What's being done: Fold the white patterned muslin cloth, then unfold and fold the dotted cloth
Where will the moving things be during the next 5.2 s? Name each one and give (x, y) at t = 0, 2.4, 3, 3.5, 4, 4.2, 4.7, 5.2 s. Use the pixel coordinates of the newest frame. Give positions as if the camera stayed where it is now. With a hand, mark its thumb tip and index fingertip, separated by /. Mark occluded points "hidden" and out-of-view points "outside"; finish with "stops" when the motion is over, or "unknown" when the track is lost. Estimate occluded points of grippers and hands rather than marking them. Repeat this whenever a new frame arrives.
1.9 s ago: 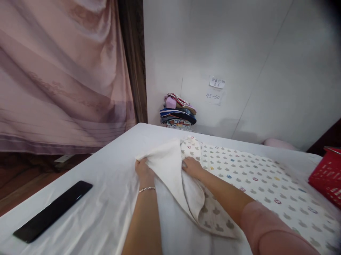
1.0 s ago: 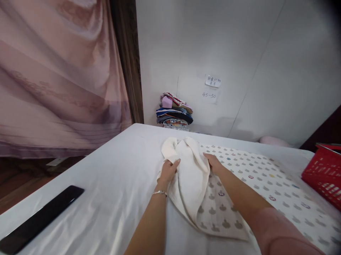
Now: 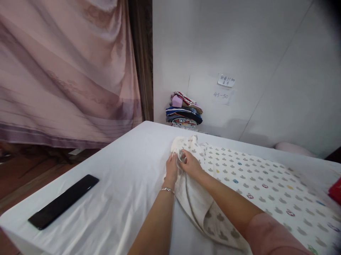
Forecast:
white patterned muslin cloth: (240, 184) (210, 178) (202, 173) (206, 174) (209, 176) (207, 176) (198, 173) (186, 169)
left hand: (176, 153)/(179, 152) (109, 161)/(112, 162) (109, 164)/(108, 161) (107, 165)/(108, 162) (107, 164)/(108, 162) (107, 164)/(107, 162) (105, 165)/(104, 163) (103, 166)/(101, 163)
right hand: (180, 162)/(180, 151) (179, 157)/(175, 157) (166, 138)/(167, 137) (181, 166)/(174, 164) (170, 154)/(170, 156) (171, 140)/(171, 141) (175, 114)/(174, 117) (157, 108)/(159, 104)

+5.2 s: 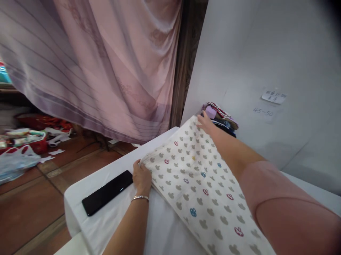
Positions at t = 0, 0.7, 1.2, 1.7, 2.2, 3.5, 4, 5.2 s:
white patterned muslin cloth: (226, 195) (239, 187) (237, 181) (230, 176) (231, 176) (243, 197) (238, 196) (251, 206)
left hand: (142, 164)/(140, 160) (139, 164)/(136, 160) (140, 165)/(137, 160) (140, 165)/(137, 161) (137, 165)/(135, 160) stops
right hand: (198, 117)/(199, 113) (173, 162)/(169, 159) (176, 151)/(173, 151) (174, 150)/(172, 148) (169, 151)/(168, 145) (220, 156)/(219, 156) (213, 152)/(214, 152) (183, 253)/(180, 214)

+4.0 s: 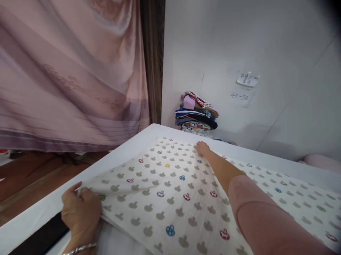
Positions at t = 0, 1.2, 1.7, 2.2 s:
white patterned muslin cloth: (224, 195) (238, 214) (247, 227) (251, 225)
right hand: (196, 147)/(197, 146) outside/(152, 253) outside outside

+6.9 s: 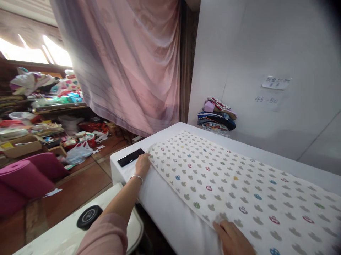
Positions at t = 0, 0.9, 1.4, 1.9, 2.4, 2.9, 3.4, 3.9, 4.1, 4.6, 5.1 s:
white patterned muslin cloth: (226, 181) (229, 179) (228, 180) (227, 184) (228, 182) (227, 175) (227, 173) stops
left hand: (147, 159)/(150, 155) (149, 151)/(146, 151) (191, 157)/(189, 151) (218, 147)/(219, 145) (221, 142)/(223, 142) (225, 152)/(223, 146) (219, 155)/(221, 152) stops
right hand: (224, 241)/(208, 222) (221, 237)/(215, 233) (257, 200)/(256, 191) (264, 163)/(261, 162) (264, 158)/(261, 157) (265, 165)/(266, 160) (338, 190)/(331, 187) outside outside (305, 178)/(306, 175) outside

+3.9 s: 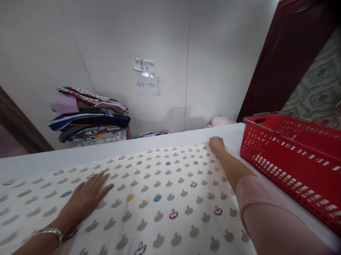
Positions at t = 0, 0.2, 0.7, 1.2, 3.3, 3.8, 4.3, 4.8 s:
white patterned muslin cloth: (128, 207) (126, 208) (126, 207) (126, 206) (124, 215) (126, 214) (106, 243) (115, 237)
right hand: (212, 142)/(210, 142) (211, 142)/(209, 140) (188, 150)/(188, 145) (208, 148)/(209, 144) unknown

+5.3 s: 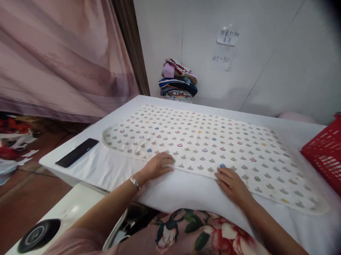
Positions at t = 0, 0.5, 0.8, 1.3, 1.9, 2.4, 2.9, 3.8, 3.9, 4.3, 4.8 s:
left hand: (173, 168)/(174, 166) (173, 162)/(174, 162) (171, 161)/(174, 161) (171, 164)/(173, 163) (164, 164)/(169, 164) (160, 167)/(166, 166) (150, 163)/(152, 166) (141, 157)/(145, 157) (141, 158)/(146, 158) (138, 159)/(146, 156) (137, 158)/(142, 157)
right hand: (219, 181)/(214, 176) (214, 176)/(209, 173) (214, 176)/(208, 174) (215, 177)/(209, 176) (219, 179)/(210, 175) (214, 179)/(205, 174) (195, 174)/(190, 175) (184, 172)/(179, 170) stops

